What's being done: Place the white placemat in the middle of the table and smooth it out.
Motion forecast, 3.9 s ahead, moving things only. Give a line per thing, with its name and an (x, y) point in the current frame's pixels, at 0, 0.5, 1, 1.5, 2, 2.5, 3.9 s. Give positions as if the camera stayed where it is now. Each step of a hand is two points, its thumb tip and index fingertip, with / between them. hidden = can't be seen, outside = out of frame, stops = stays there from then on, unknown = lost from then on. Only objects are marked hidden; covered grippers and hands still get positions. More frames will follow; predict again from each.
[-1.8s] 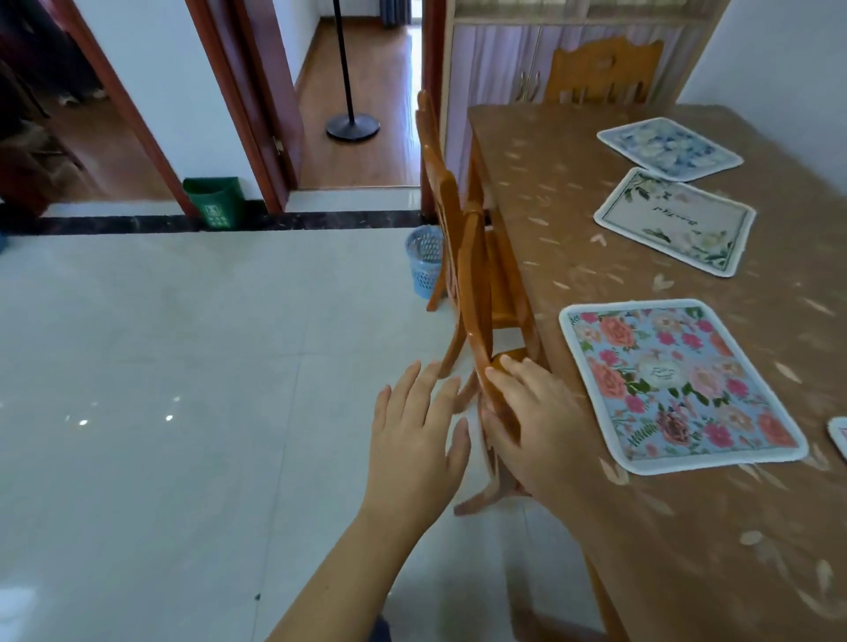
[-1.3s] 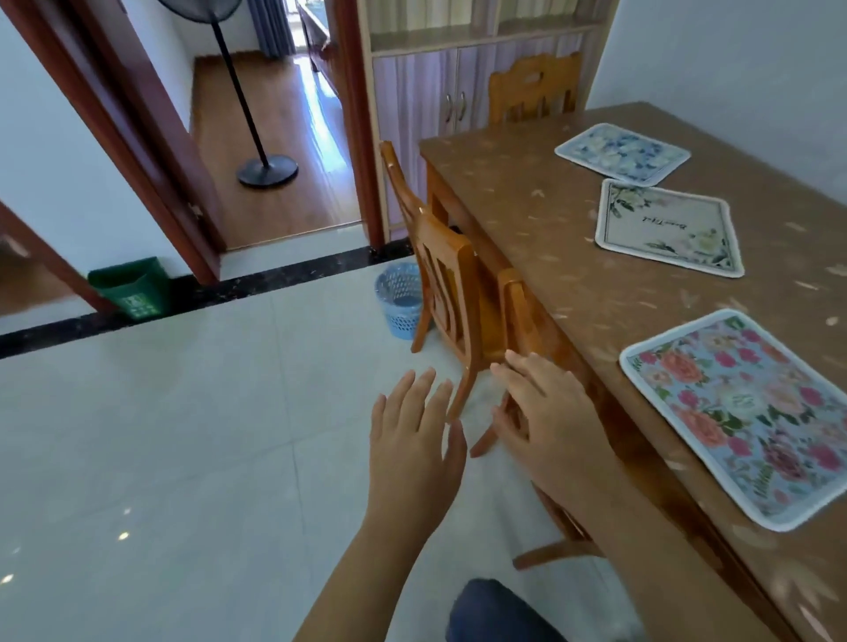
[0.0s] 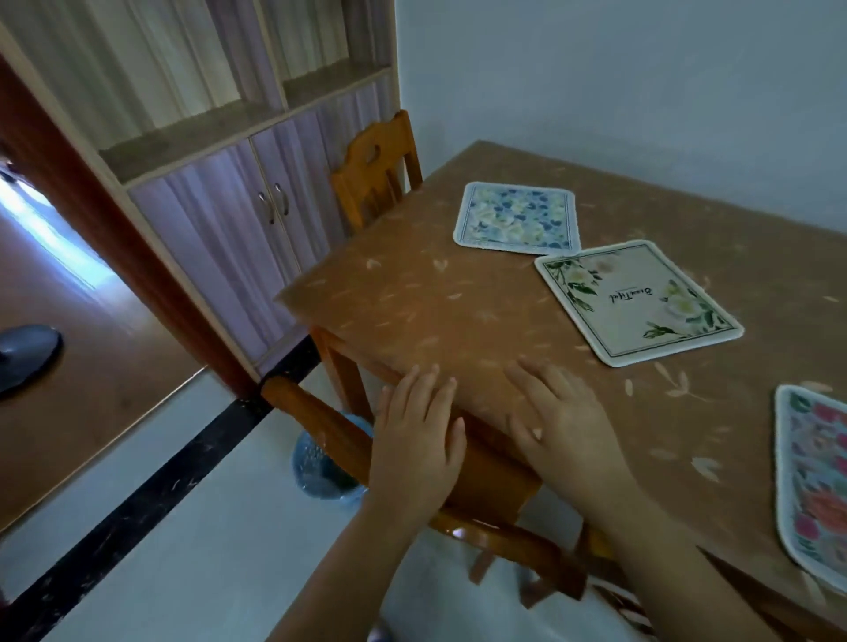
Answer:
white floral placemat with 'Beautiful' lettering: (634, 298) (634, 298) (634, 298) (634, 298) (626, 298) (620, 298) (506, 328)
left hand: (456, 413)/(448, 383) (453, 332)/(459, 307) (514, 312)/(524, 296) (555, 317)/(568, 303) (565, 317)/(575, 306) (564, 309)/(572, 307) (423, 363)/(432, 353)
right hand: (512, 410)/(509, 368) (514, 359)/(526, 330) (561, 343)/(576, 326) (578, 325)/(593, 315) (573, 324)/(587, 320) (588, 324)/(590, 322) (447, 369)/(456, 359)

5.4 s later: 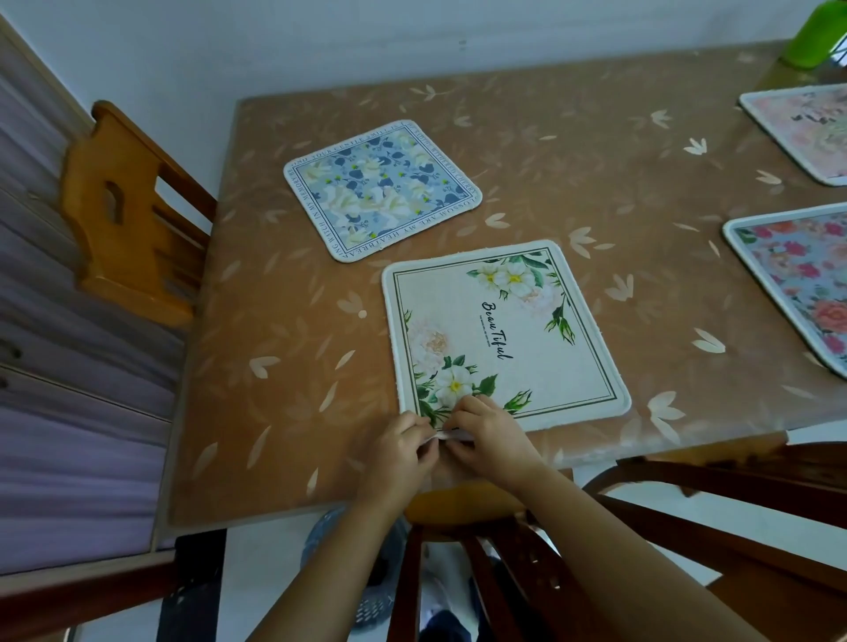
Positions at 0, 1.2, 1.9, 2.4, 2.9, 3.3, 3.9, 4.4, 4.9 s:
white floral placemat with 'Beautiful' lettering: (496, 335) (584, 311) (573, 313) (495, 320) (494, 321) (499, 322) (511, 326) stops
left hand: (432, 438)/(434, 429) (582, 401)/(583, 398) (528, 415)/(539, 404) (490, 431)/(493, 422) (465, 431)/(466, 425) (477, 437)/(479, 428) (476, 441)/(470, 436) stops
right hand: (450, 437)/(450, 428) (617, 411)/(614, 396) (614, 413)/(611, 410) (566, 405)/(565, 400) (574, 411)/(570, 404) (594, 407)/(583, 402) (592, 418)/(595, 410) stops

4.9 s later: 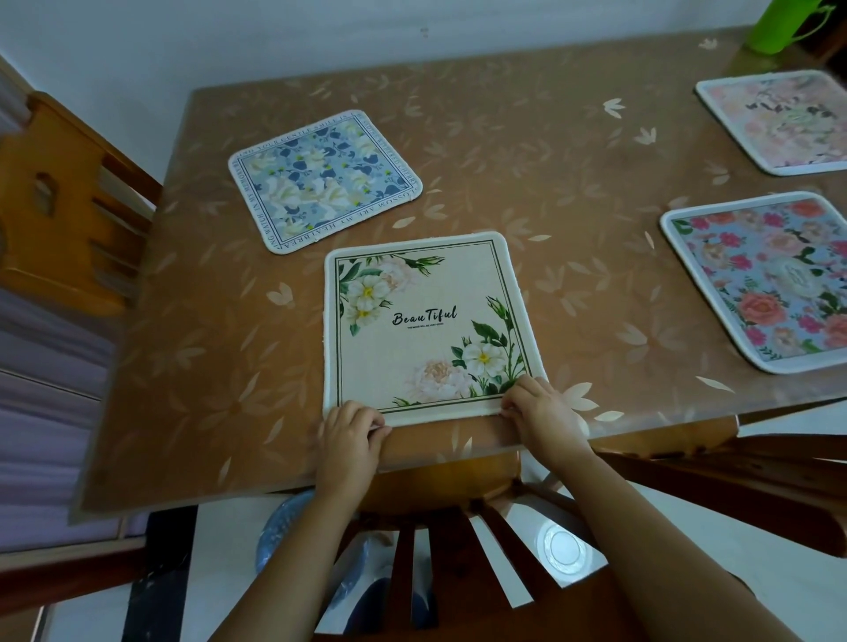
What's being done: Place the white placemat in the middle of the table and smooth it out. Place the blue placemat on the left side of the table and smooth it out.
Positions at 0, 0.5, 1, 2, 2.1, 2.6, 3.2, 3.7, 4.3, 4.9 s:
white floral placemat with 'Beautiful' lettering: (425, 320) (422, 320) (423, 320) (423, 321) (423, 321) (423, 329) (424, 326) (423, 322) (406, 317) (406, 317)
left hand: (384, 433)/(379, 430) (382, 436)/(379, 429) (381, 432)/(377, 429) (408, 406)/(379, 363) (413, 393)/(388, 349) (405, 312)/(391, 277) (394, 324)/(368, 289) (404, 385)/(378, 349) (385, 429)/(369, 387) outside/(60, 595)
right hand: (506, 409)/(506, 408) (507, 403)/(506, 408) (502, 405)/(504, 403) (460, 398)/(462, 355) (442, 392)/(446, 344) (418, 310)/(420, 268) (450, 314)/(469, 275) (457, 363)/(479, 318) (428, 408)/(438, 373) (113, 603)/(118, 539)

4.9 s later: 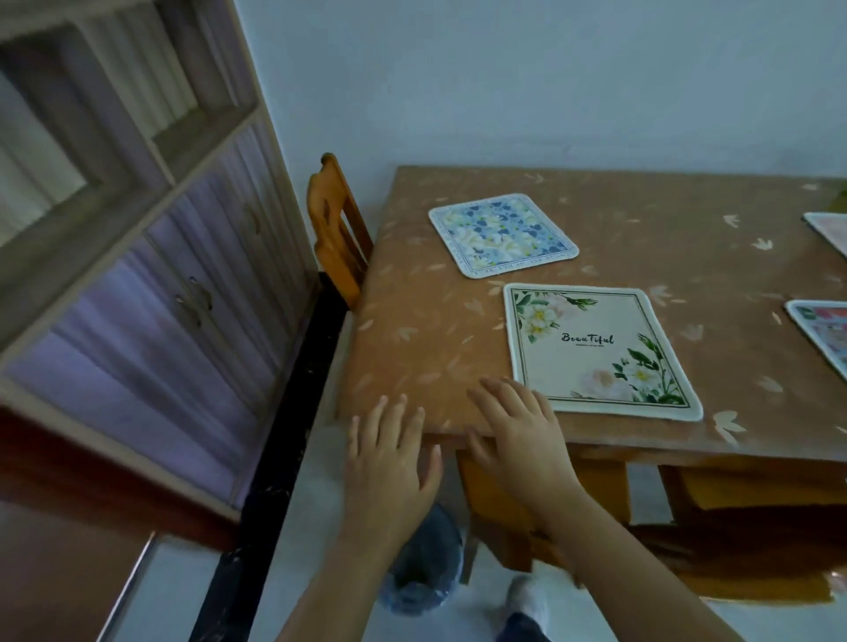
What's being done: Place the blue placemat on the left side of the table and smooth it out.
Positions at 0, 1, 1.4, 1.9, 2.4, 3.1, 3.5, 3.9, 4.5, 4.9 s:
blue floral placemat: (502, 233) (502, 233) (502, 233) (502, 233) (502, 233) (502, 233) (496, 235) (497, 238) (488, 231) (467, 227)
left hand: (434, 448)/(418, 424) (192, 353)/(191, 340) (222, 270)/(228, 261) (276, 193)/(286, 186) (352, 184)/(359, 173) (425, 215)/(438, 204) (437, 236)/(451, 226) (438, 243)/(453, 234) (438, 228)/(437, 224) (415, 220)/(415, 217)
right hand: (467, 428)/(471, 391) (213, 329)/(223, 301) (247, 259)/(257, 237) (292, 189)/(305, 172) (361, 174)/(377, 169) (437, 221)/(454, 214) (440, 247)/(460, 243) (447, 243)/(459, 247) (446, 253)/(449, 246) (410, 245)/(413, 239)

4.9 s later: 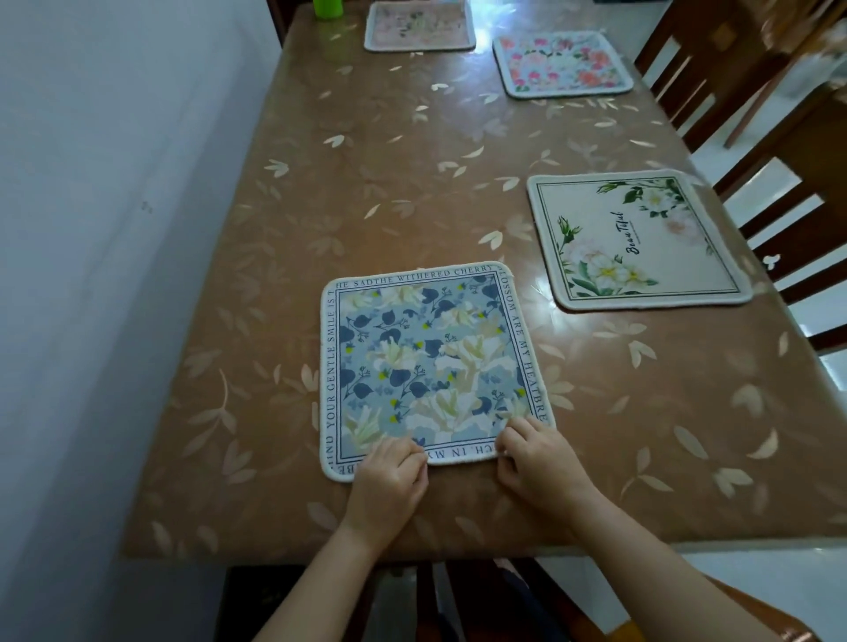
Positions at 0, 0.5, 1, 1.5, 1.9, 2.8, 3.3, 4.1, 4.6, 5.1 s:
blue floral placemat: (429, 363) (432, 387) (433, 388) (433, 392) (437, 398) stops
left hand: (418, 467)/(420, 467) (409, 507)/(407, 497) (407, 510)/(399, 506) (410, 511)/(399, 509) (418, 518)/(406, 515) (421, 518)/(405, 514) (425, 515)/(408, 510) (426, 371)/(418, 331) (404, 351)/(392, 313) (405, 454)/(391, 405)
right hand: (508, 466)/(510, 458) (507, 490)/(505, 478) (522, 483)/(522, 481) (525, 490)/(524, 488) (532, 494)/(531, 495) (532, 502)/(530, 500) (526, 505)/(531, 496) (446, 386)/(447, 336) (472, 371)/(489, 327) (484, 446)/(504, 398)

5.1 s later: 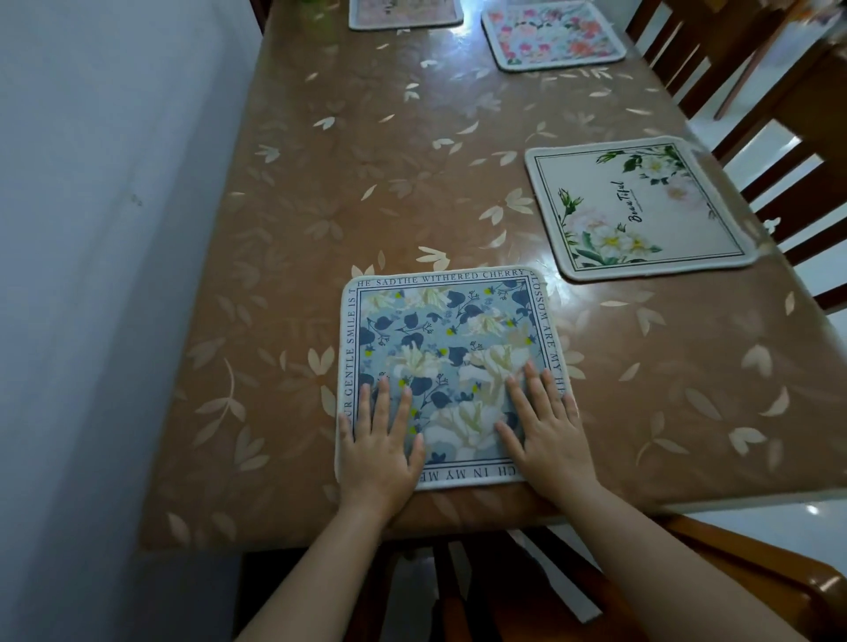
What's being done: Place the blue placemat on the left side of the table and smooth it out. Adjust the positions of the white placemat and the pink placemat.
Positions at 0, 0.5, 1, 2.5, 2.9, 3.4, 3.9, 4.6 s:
blue floral placemat: (453, 369) (447, 370) (433, 365) stops
left hand: (419, 431)/(402, 383) (462, 446)/(445, 407) (780, 448)/(755, 406) outside outside outside outside outside
right hand: (498, 419)/(516, 370) (510, 432)/(520, 409) (832, 465)/(842, 422) outside outside outside outside outside

